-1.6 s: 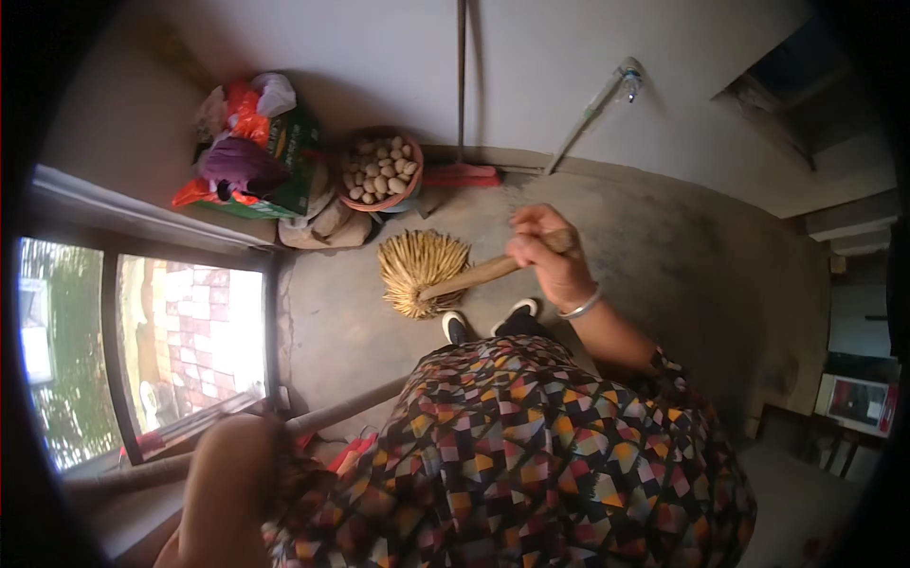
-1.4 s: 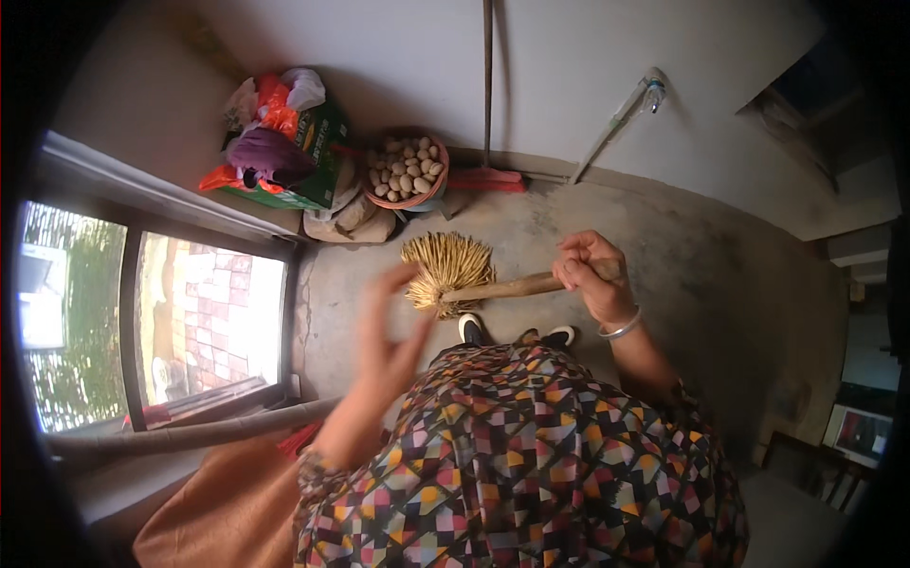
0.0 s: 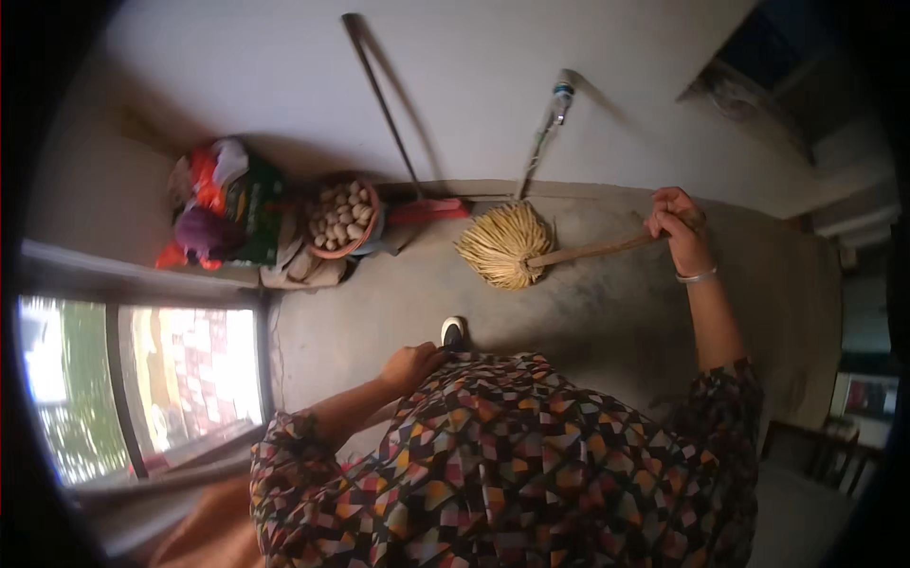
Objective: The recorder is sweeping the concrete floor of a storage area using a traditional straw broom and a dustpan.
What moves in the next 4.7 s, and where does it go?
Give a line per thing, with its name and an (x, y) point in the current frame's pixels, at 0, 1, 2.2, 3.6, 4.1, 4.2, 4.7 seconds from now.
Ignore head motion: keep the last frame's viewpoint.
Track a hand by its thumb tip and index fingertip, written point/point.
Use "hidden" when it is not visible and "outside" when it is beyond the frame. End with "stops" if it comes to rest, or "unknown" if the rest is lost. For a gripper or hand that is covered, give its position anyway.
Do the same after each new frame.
yellow string mop with wooden handle: (529, 260) (616, 265) (773, 346) (793, 452) (775, 478) (777, 472) (808, 397)
left hand: (437, 358)/(432, 357) (593, 325)/(601, 314) (728, 378)/(735, 374) (747, 473)/(752, 476) (727, 490)/(730, 493) (730, 485)/(733, 488) (768, 421)/(771, 422)
right hand: (658, 214)/(652, 202) (655, 356)/(658, 343) (790, 388)/(798, 377) (794, 498)/(799, 492) (782, 503)/(786, 502) (787, 499)/(790, 497) (816, 442)/(820, 437)

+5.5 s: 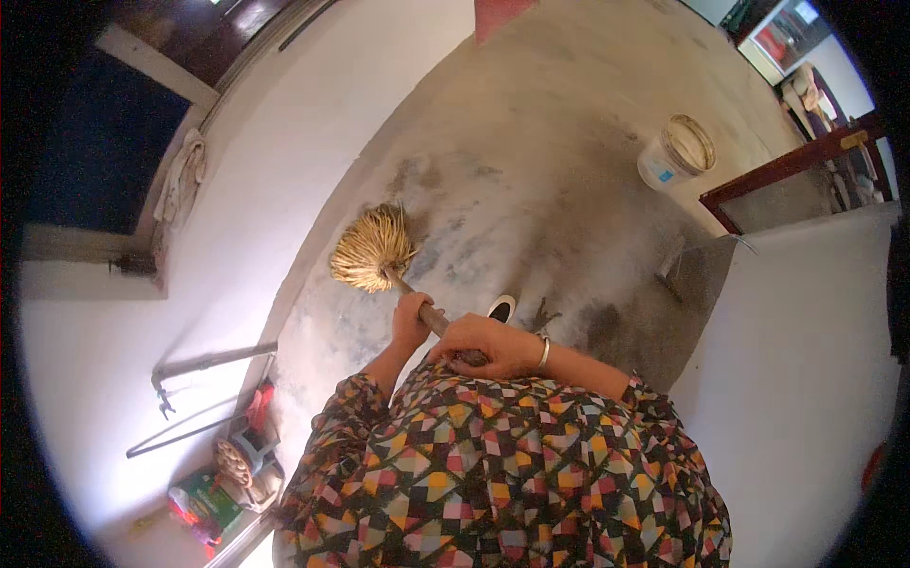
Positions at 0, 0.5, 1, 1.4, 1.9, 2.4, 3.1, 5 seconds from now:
yellow string mop with wooden handle: (387, 267) (432, 311) (373, 387) (289, 468) (282, 471) (298, 394) (251, 466) (253, 440)
left hand: (439, 312)/(428, 303) (514, 356)/(517, 343) (463, 399)/(460, 388) (359, 455)/(352, 451) (351, 444)/(342, 438) (392, 379)/(388, 366) (305, 438)/(298, 432) (312, 420)/(304, 417)
right hand: (454, 368)/(436, 361) (547, 439)/(540, 430) (420, 510)/(404, 509) (322, 532)/(304, 534) (311, 507)/(304, 509) (324, 482)/(314, 481) (261, 508)/(256, 511) (233, 496)/(227, 497)

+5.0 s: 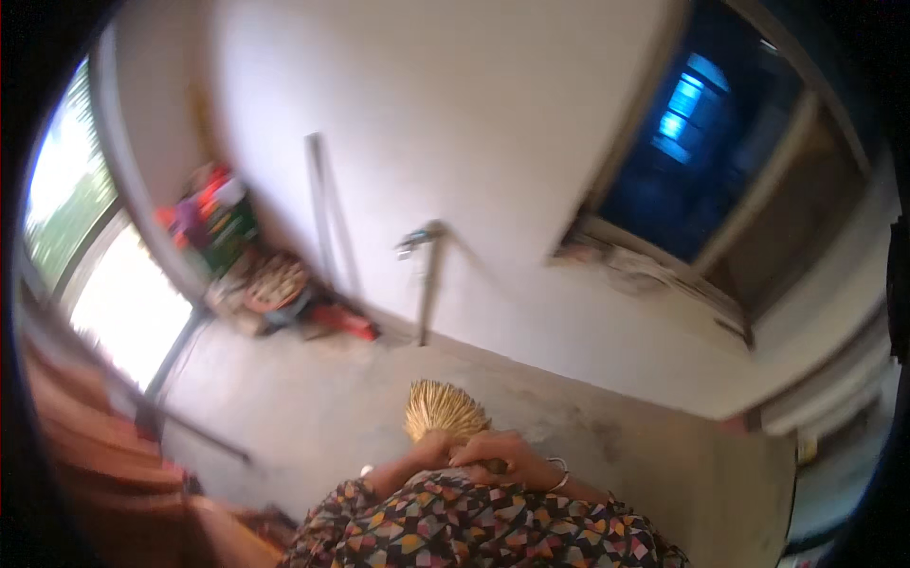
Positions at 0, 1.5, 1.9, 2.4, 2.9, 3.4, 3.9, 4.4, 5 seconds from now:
yellow string mop with wooden handle: (442, 420) (366, 349) (294, 370) (208, 389) (193, 319) (204, 293) (158, 268) (151, 286) (113, 283)
left hand: (437, 456)/(430, 442) (445, 367)/(439, 360) (373, 376)/(367, 367) (278, 395)/(272, 392) (269, 314)/(261, 310) (259, 296)/(253, 295) (221, 262)/(215, 257) (197, 292)/(193, 292) (159, 270)/(151, 269)
right hand: (469, 475)/(456, 461) (457, 322)/(446, 328) (368, 322)/(353, 327) (245, 369)/(233, 375) (231, 247)/(219, 249) (235, 234)/(224, 240) (206, 184)/(198, 183) (162, 255)/(152, 260) (126, 200)/(119, 201)

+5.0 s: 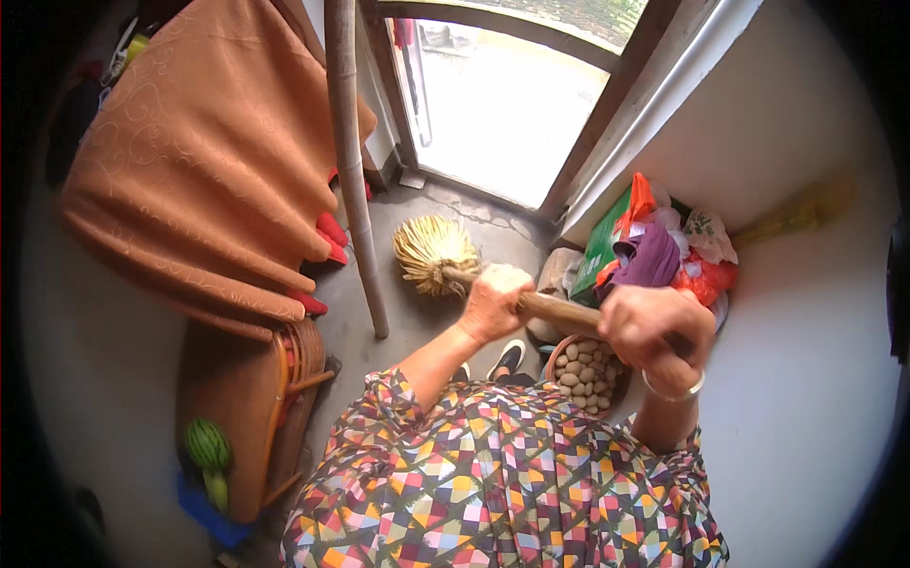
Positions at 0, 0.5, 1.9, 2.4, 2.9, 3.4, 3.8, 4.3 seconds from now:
yellow string mop with wooden handle: (445, 268) (461, 210) (510, 273) (488, 294) (507, 275) (443, 315) (400, 237) (406, 282)
left hand: (532, 307)/(527, 291) (524, 243)/(516, 235) (557, 325)/(557, 314) (597, 367)/(599, 348) (548, 327)/(545, 313) (573, 342)/(569, 322) (444, 251)/(439, 243) (471, 279)/(463, 265)
right hand: (636, 345)/(628, 338) (571, 243)/(554, 235) (626, 332)/(619, 321) (775, 411)/(780, 390) (596, 347)/(590, 330) (725, 322)/(723, 295) (473, 266)/(451, 250) (482, 267)/(453, 267)

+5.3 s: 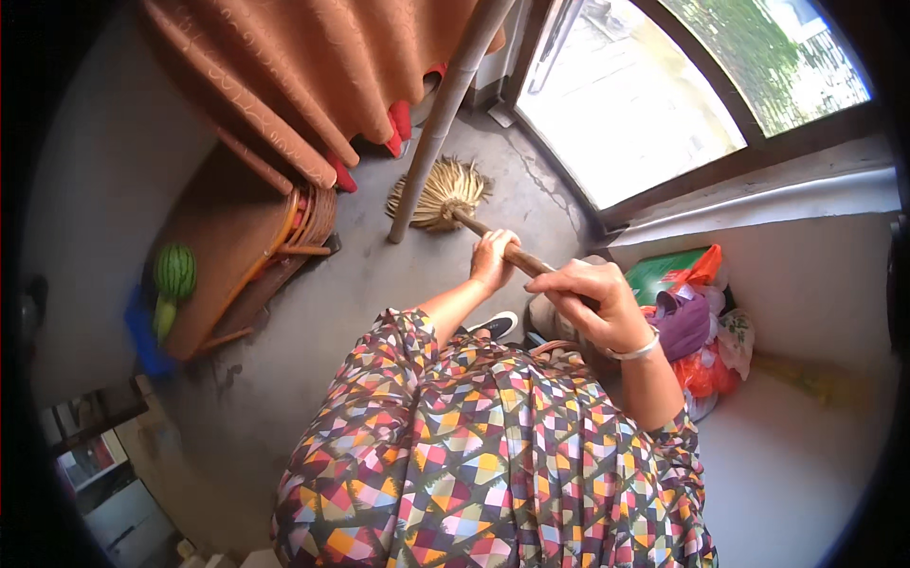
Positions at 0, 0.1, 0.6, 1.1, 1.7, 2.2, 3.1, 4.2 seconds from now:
yellow string mop with wooden handle: (452, 209) (458, 232) (456, 246) (413, 301) (513, 246) (462, 293) (321, 332) (366, 382)
left hand: (513, 252)/(515, 244) (519, 271)/(520, 263) (509, 295)/(507, 285) (479, 339)/(473, 326) (615, 351)/(617, 332) (550, 348)/(546, 334) (447, 310)/(438, 308) (540, 332)/(531, 324)
right hand: (560, 297)/(536, 287) (567, 310)/(545, 299) (566, 330)/(544, 314) (593, 289)/(581, 276) (825, 396)/(822, 380) (677, 341)/(670, 318) (596, 282)/(570, 269) (715, 264)/(701, 236)

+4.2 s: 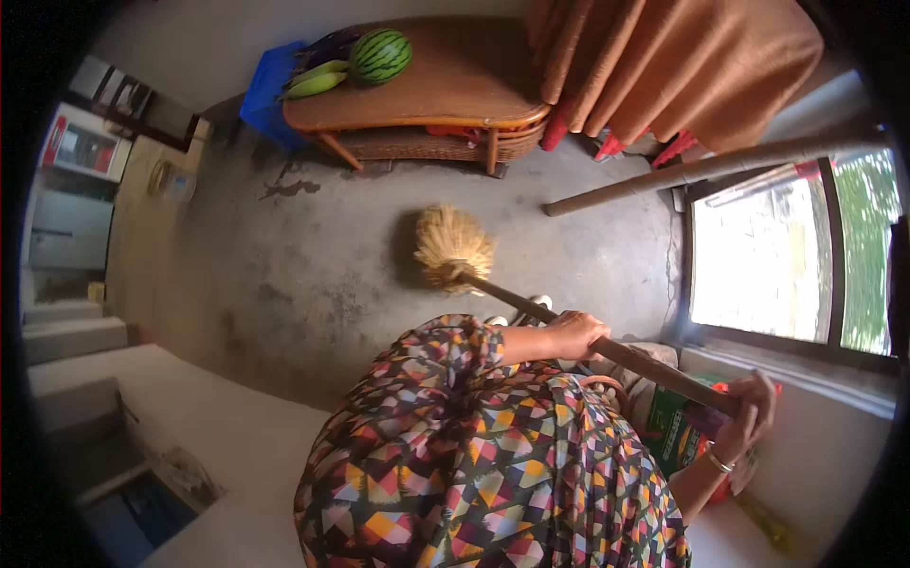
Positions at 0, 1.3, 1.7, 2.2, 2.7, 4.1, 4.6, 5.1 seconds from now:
yellow string mop with wooden handle: (459, 271) (354, 174) (305, 217) (266, 232) (327, 243) (225, 187) (219, 238) (239, 153)
left hand: (595, 352)/(595, 341) (470, 182)/(464, 180) (400, 207)/(395, 204) (352, 195)/(340, 193) (388, 213)/(378, 218) (299, 170)/(294, 166) (288, 199)/(284, 199) (312, 122)/(307, 120)
right hand: (746, 396)/(752, 369) (544, 117)/(528, 118) (421, 123)/(413, 127) (309, 65)/(295, 79) (320, 129)/(322, 142) (236, 118)/(230, 128) (226, 136)/(224, 146) (246, 77)/(240, 87)

